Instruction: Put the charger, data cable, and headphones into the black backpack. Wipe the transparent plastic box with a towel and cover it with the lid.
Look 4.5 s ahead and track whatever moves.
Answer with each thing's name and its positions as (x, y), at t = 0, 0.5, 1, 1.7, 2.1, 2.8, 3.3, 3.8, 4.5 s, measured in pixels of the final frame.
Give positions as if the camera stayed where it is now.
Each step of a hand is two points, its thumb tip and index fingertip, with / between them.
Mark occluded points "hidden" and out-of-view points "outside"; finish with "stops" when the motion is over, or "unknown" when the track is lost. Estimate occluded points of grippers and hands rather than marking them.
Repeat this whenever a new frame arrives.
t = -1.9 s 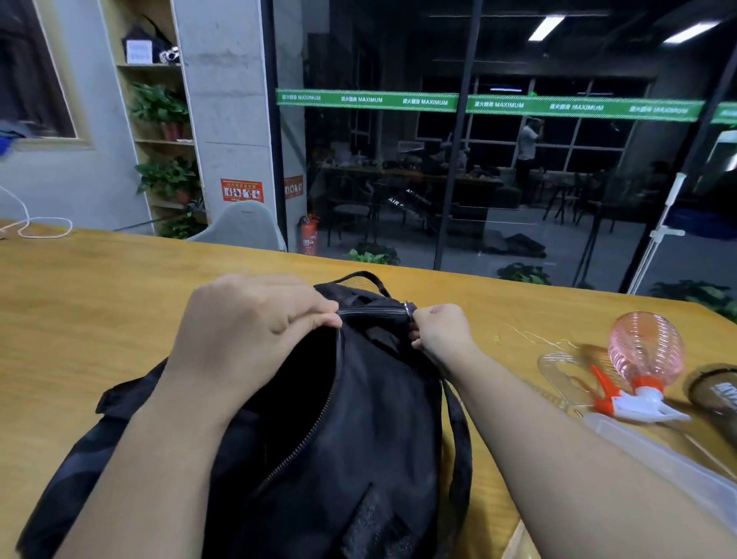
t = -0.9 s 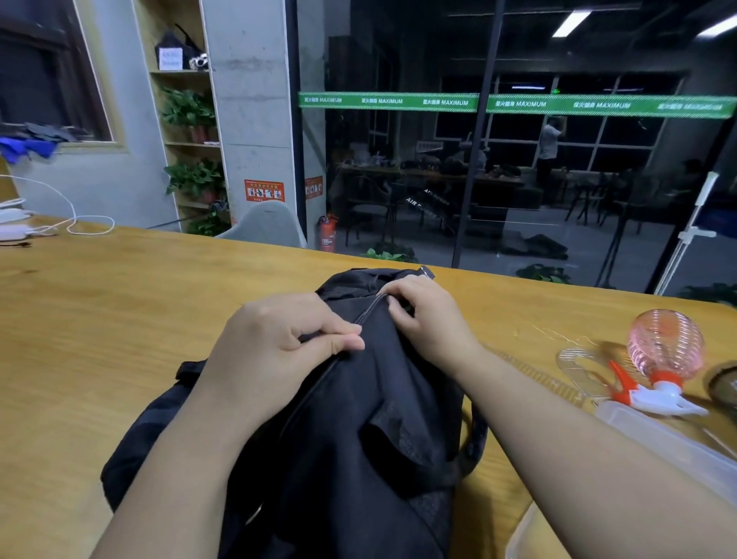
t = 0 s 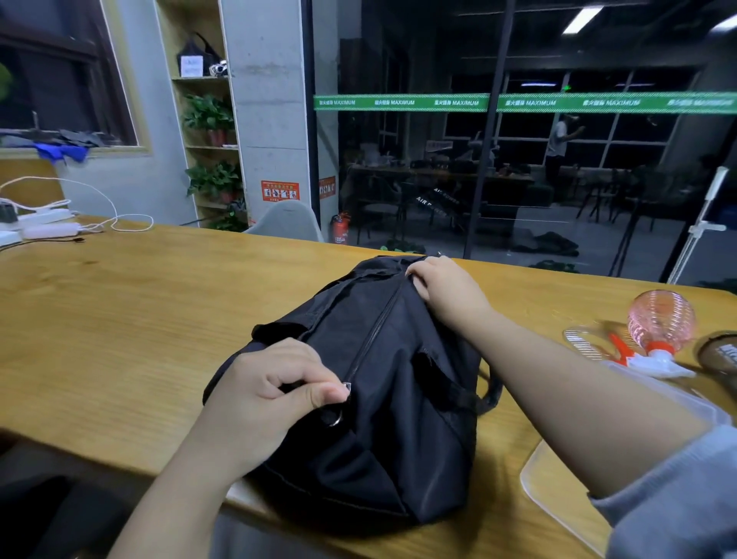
black backpack: (357, 386) (379, 396) (343, 366) (248, 339) (202, 315) (195, 311) (236, 319) stops
transparent plastic box: (610, 467) (610, 467) (610, 467) (610, 467) (610, 467) (610, 467) (610, 467) (610, 467) (630, 467)
left hand: (350, 385)/(347, 397) (372, 371)/(362, 375) (453, 430)/(392, 364) (341, 370)/(340, 335) (268, 353)/(277, 324) (263, 338)/(276, 317) (453, 338)/(462, 304) (567, 423)/(542, 368) (597, 444)/(588, 421)
right hand: (415, 274)/(407, 275) (417, 282)/(416, 275) (389, 351)/(398, 332) (307, 334)/(308, 321) (270, 328)/(254, 313) (339, 316)/(349, 296) (449, 311)/(470, 292) (673, 419)/(665, 377) (686, 497)/(714, 429)

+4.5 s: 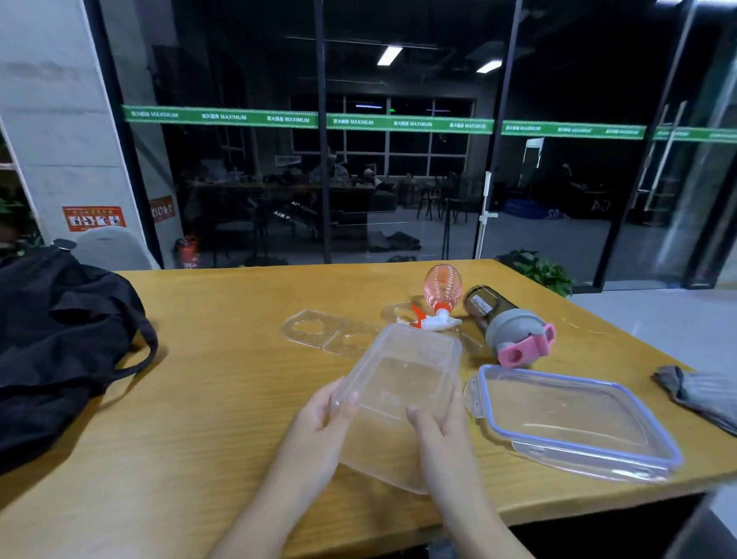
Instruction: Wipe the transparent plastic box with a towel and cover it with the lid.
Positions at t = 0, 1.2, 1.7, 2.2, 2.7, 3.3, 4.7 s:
transparent plastic box: (397, 401) (407, 350) (433, 346) (420, 347) (391, 324) (342, 332) (384, 396)
gray striped towel: (702, 394) (702, 394) (734, 400) (713, 389) (569, 309) (391, 375) (489, 453)
left hand: (365, 391)/(367, 376) (403, 444)/(408, 362) (424, 447)/(437, 361) (413, 435)/(422, 356) (390, 412)/(381, 336) (349, 423)/(333, 337) (372, 538)/(326, 402)
right hand: (406, 407)/(441, 355) (481, 355)/(479, 328) (719, 417)/outside (733, 397)/outside (595, 298)/(587, 316) (422, 310)/(394, 321) (478, 345)/(469, 356)

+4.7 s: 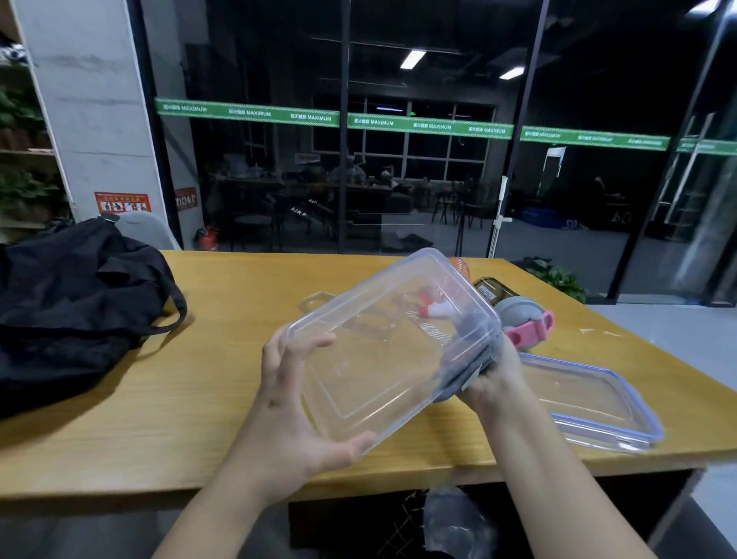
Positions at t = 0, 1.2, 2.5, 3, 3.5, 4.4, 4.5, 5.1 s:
transparent plastic box: (389, 348) hidden (454, 360) (456, 387) (432, 369) (436, 353) (450, 362) (362, 331)
gray striped towel: (469, 355) hidden hidden hidden (435, 328) (407, 346) (412, 344) (485, 339)

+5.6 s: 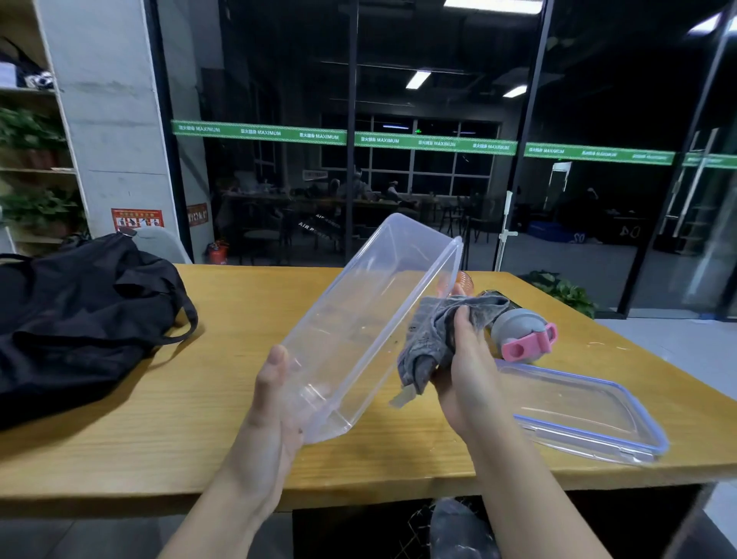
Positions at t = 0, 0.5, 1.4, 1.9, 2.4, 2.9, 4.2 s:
transparent plastic box: (368, 328) (371, 340) (456, 323) (499, 334) (496, 342) (466, 334) (409, 333)
gray striped towel: (438, 334) (431, 360) (603, 395) (727, 393) (676, 402) (736, 436) (736, 436)
clear lid with blue rim: (578, 413) (578, 413) (578, 413) (578, 413) (578, 413) (581, 418) (564, 355)
left hand: (282, 379)/(331, 345) (286, 357)/(340, 349) (468, 390)/(427, 349) (515, 392)/(469, 360) (510, 401)/(466, 369) (479, 398)/(440, 365) (414, 391)/(392, 356)
right hand: (458, 300)/(441, 292) (423, 332)/(429, 328) (620, 375)/(635, 367) outside/(728, 381) (666, 425)/(661, 394) (621, 474)/(601, 424) (644, 366)/(629, 361)

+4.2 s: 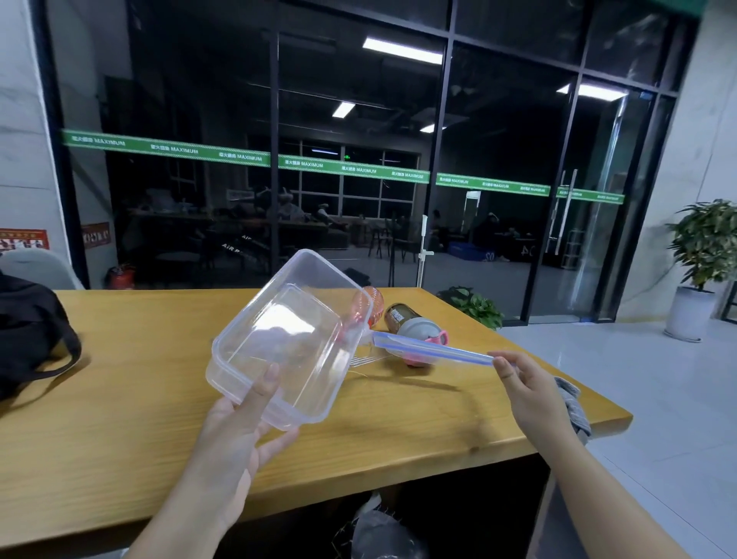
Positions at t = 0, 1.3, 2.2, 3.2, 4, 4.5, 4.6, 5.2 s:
transparent plastic box: (290, 340) (147, 426) (93, 453) (77, 459) (76, 455) (86, 455) (87, 454) (90, 449)
clear lid with blue rim: (428, 350) (174, 360) (51, 397) (51, 416) (40, 427) (58, 425) (63, 421) (77, 412)
left hand: (282, 388)/(282, 364) (21, 390)/(81, 401) outside outside outside (1, 494)/outside (11, 492)/outside outside/(12, 444)
right hand: (496, 356)/(487, 353) (310, 362)/(298, 356) (207, 387)/(208, 380) (168, 402)/(175, 376) (172, 443)/(160, 383) (182, 427)/(185, 376) (182, 427)/(186, 374) (186, 426)/(204, 366)

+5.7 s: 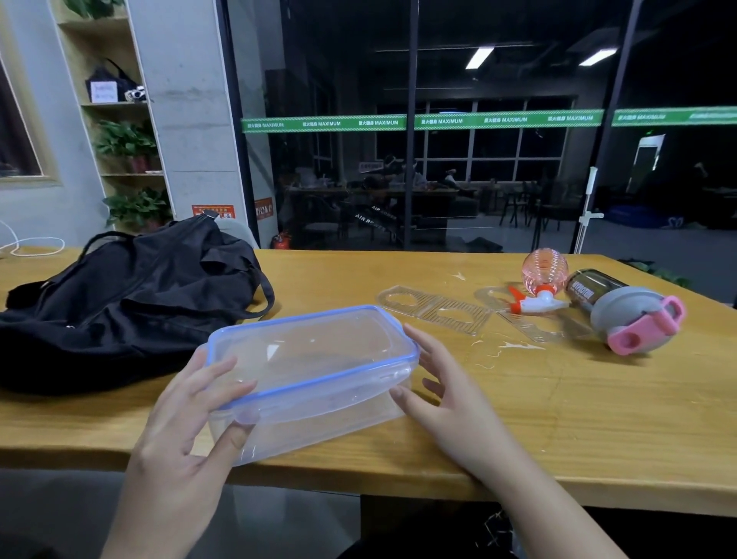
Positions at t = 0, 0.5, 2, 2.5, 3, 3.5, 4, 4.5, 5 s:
left hand: (254, 415)/(265, 380) (250, 409)/(257, 381) (304, 339)/(286, 303) (288, 315)/(282, 306) (294, 317)/(268, 341) (293, 313)/(268, 339) (252, 332)/(267, 308) (256, 333)/(266, 302) (242, 349)/(257, 309)
right hand: (388, 388)/(399, 323) (395, 385)/(390, 343) (328, 312)/(321, 277) (296, 308)/(322, 289) (310, 308)/(333, 314) (311, 308)/(335, 319) (345, 320)/(374, 299) (351, 322)/(384, 298) (361, 329)/(387, 307)

